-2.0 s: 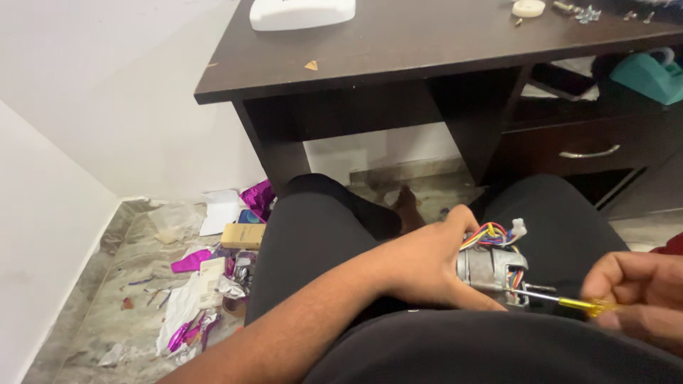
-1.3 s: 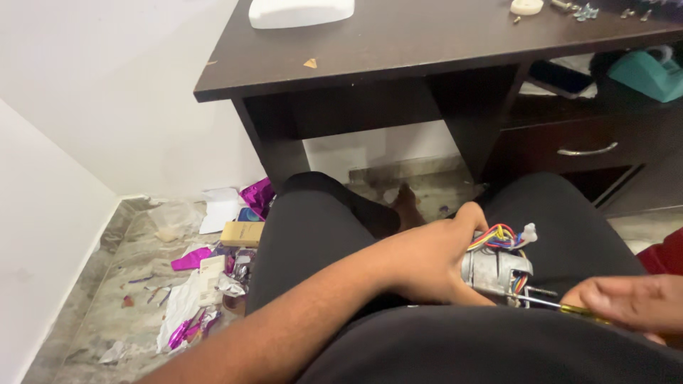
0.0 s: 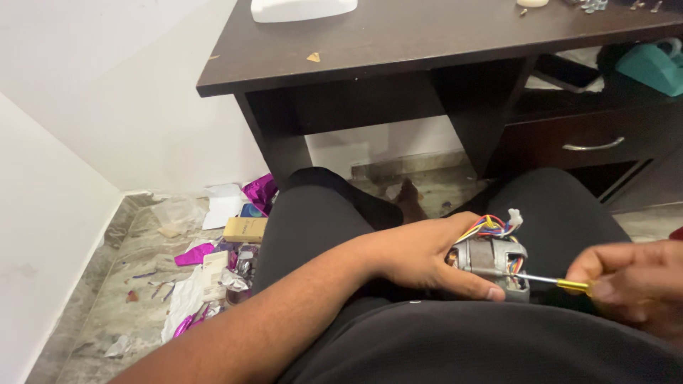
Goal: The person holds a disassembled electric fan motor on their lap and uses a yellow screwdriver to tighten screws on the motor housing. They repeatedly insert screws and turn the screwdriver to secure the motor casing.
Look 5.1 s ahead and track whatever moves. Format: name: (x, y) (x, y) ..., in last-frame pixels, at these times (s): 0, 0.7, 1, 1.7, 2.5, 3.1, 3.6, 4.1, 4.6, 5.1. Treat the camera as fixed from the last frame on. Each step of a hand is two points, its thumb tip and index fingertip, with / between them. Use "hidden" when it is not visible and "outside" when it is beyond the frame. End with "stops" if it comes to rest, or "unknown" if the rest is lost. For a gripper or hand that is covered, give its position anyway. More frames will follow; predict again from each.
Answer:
silver fan motor with colored wires: (490, 262) (490, 264) (490, 260) (496, 258) (498, 268) (497, 257) (495, 253) (499, 252) (510, 261) (507, 260)
yellow screwdriver: (578, 286) (577, 295) (579, 281) (582, 292) (585, 309) (580, 282) (580, 284) (577, 285) (588, 288) (586, 293)
left hand: (498, 302)/(490, 234) (490, 302)/(498, 232) (500, 303)/(492, 238) (506, 302)/(492, 232) (508, 308)/(493, 235) (512, 307)/(494, 233) (511, 300)/(474, 216) (518, 301)/(488, 233) (528, 309)/(485, 220) (526, 305)/(490, 227)
right hand: (585, 283)/(573, 285) (580, 294)/(568, 309) (585, 296)/(579, 282) (589, 285)/(573, 297) (594, 284)/(575, 306) (579, 299)/(569, 278) (602, 306)/(586, 293) (590, 278)/(570, 299) (598, 296)/(591, 286) (592, 280)/(588, 310)

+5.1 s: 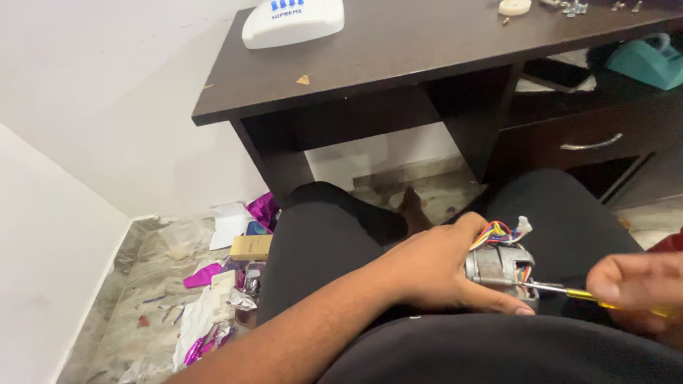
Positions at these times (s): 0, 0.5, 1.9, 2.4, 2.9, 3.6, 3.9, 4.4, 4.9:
yellow screwdriver: (588, 295) (587, 314) (584, 289) (584, 300) (589, 296) (586, 289) (580, 294) (587, 297) (579, 285)
left hand: (518, 316)/(483, 236) (523, 318)/(489, 246) (513, 315)/(484, 251) (510, 317)/(489, 253) (517, 318)/(489, 248) (518, 320)/(493, 248) (517, 314)/(483, 248) (520, 321)/(492, 251) (509, 309)/(498, 279)
right hand: (593, 282)/(591, 313) (587, 297)/(585, 314) (584, 298)/(570, 274) (580, 291)/(571, 303) (584, 287)/(578, 288) (592, 294)/(582, 287) (578, 286)/(566, 312) (602, 307)/(603, 294) (566, 270)/(571, 298)

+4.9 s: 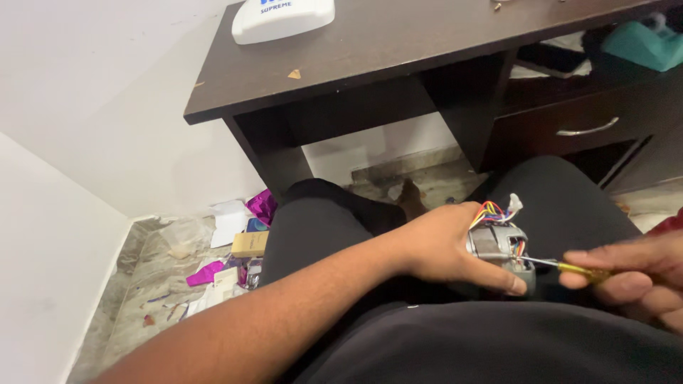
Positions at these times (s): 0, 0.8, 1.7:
yellow screwdriver: (583, 271) (587, 269) (575, 282)
left hand: (510, 296)/(499, 266) (513, 294)/(487, 221) (509, 299)/(488, 228)
right hand: (569, 256)/(574, 284) (581, 258)/(581, 281) (578, 268)/(574, 281)

